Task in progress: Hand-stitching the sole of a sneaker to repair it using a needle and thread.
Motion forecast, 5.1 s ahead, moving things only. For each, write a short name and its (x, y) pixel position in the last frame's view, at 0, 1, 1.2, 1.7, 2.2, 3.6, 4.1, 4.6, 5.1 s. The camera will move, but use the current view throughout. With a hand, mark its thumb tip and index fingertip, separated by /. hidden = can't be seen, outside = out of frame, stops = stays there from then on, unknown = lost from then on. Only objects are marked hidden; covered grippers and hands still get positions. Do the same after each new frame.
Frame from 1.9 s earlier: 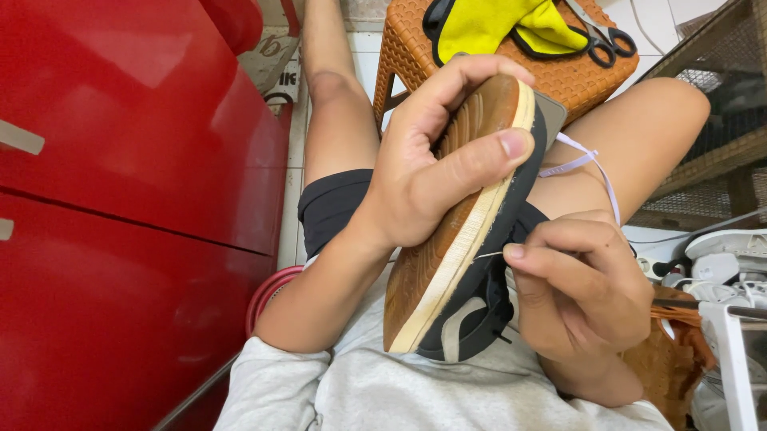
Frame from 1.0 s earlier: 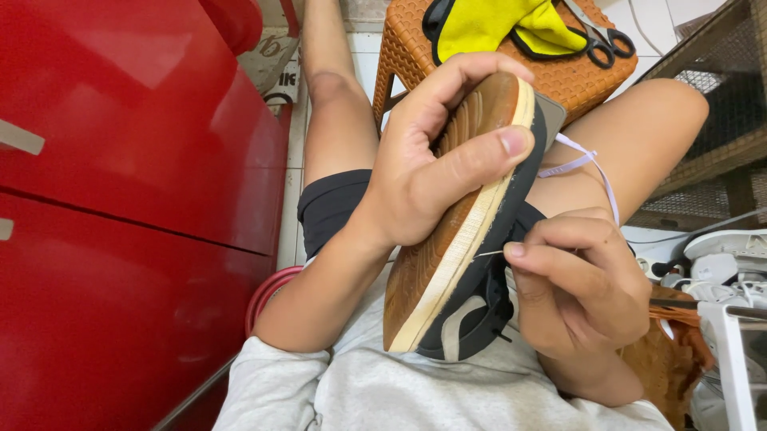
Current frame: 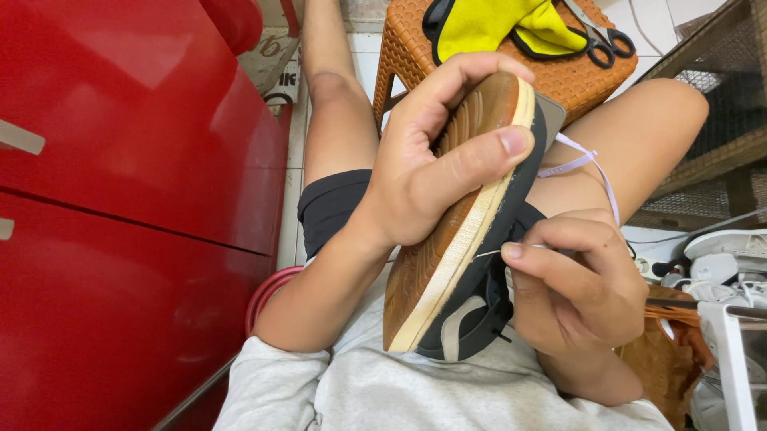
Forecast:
black sneaker with brown sole: (467, 220) (468, 222) (467, 221) (467, 219) (466, 222) (465, 219) (455, 219) stops
thin hooked metal needle tool: (512, 249) (512, 250) (510, 252) (508, 252) (503, 259) (500, 316) (523, 325) (502, 246) (481, 238)
left hand: (518, 135)/(528, 82) (518, 136)/(528, 83) (518, 134)/(526, 83) (519, 134)/(527, 84) (515, 136)/(525, 84) (528, 124)/(521, 76) (502, 120)/(504, 76) (494, 120)/(510, 77) (478, 108)/(514, 73)
right hand: (522, 251)/(513, 248) (521, 252)/(517, 246) (519, 252)/(516, 249) (518, 253)/(511, 250) (514, 257)/(502, 255) (488, 266)/(493, 256) (518, 320)/(501, 314) (517, 247)/(511, 244) (507, 243)/(489, 237)

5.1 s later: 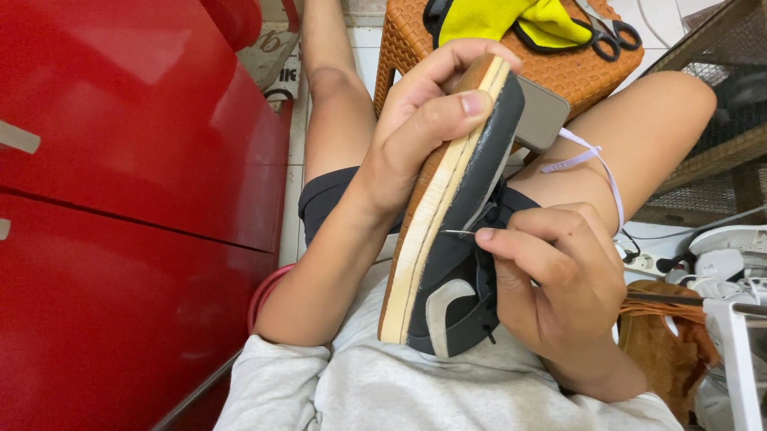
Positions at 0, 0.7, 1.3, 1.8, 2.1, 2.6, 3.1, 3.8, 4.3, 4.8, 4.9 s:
black sneaker with brown sole: (452, 210) (452, 210) (453, 212) (460, 218) (463, 224) (459, 226) stops
thin hooked metal needle tool: (482, 233) (485, 231) (487, 230) (532, 230) (540, 227) (541, 229) (539, 230) (537, 230) stops
left hand: (478, 100)/(515, 64) (484, 101)/(513, 65) (486, 106)/(515, 73) (502, 120)/(527, 77) (513, 139)/(536, 79) (507, 136)/(531, 80) (506, 138)/(531, 82) (503, 137)/(526, 84) (503, 132)/(527, 78) stops
right hand: (508, 239)/(489, 232) (505, 235)/(489, 232) (507, 234)/(492, 230) (539, 219)/(529, 219) (548, 222)/(510, 230) (551, 220)/(506, 231) (551, 219)/(501, 231) (545, 221)/(497, 231) (539, 226)/(499, 229) (541, 221)/(496, 225) (544, 221)/(493, 224)

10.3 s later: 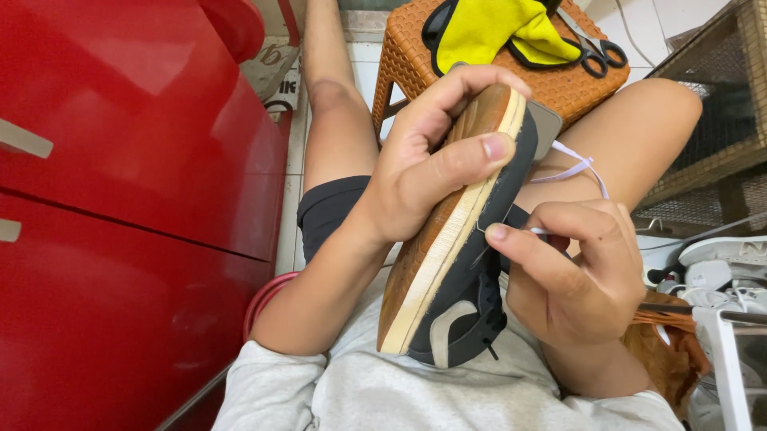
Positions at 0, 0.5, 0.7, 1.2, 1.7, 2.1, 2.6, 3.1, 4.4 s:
right hand: (529, 228)/(496, 234) (531, 228)/(495, 230) (539, 230)/(494, 229) (530, 241)/(501, 240) (528, 236)/(499, 238) (530, 235)/(503, 239) (533, 230)/(505, 234) (534, 232)/(503, 239) (536, 230)/(512, 233)

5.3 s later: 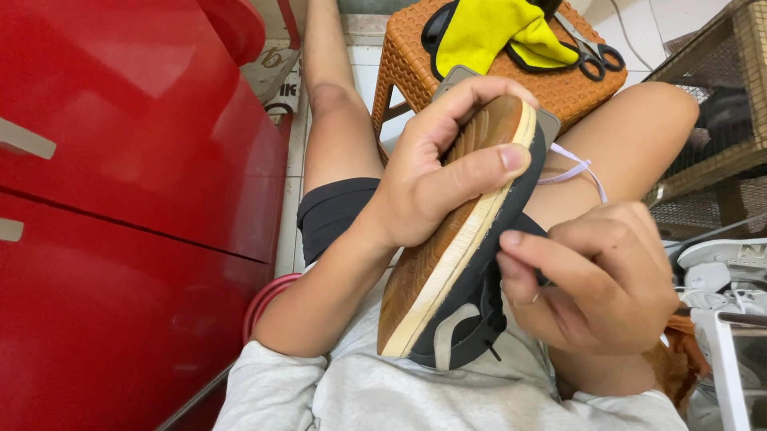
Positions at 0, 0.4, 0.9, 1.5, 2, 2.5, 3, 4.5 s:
black sneaker with brown sole: (463, 235) (465, 236) (464, 234) (467, 235) (473, 225) (483, 217) (470, 217) (371, 265)
thin hooked metal needle tool: (549, 281) (571, 257) (574, 237) (609, 243) (614, 211) (622, 244) (612, 243) (521, 269)
left hand: (514, 151)/(526, 105) (526, 154)/(530, 108) (519, 147)/(524, 97) (535, 153)/(535, 106) (544, 135)/(545, 91) (568, 126)/(567, 79) (543, 114)/(545, 77) (430, 236)/(498, 163)
right hand: (513, 256)/(513, 240) (514, 224)/(524, 201) (524, 201)/(520, 190) (568, 196)/(569, 210) (609, 209)/(655, 193) (600, 232)/(678, 193) (590, 232)/(654, 189) (535, 261)/(538, 258)

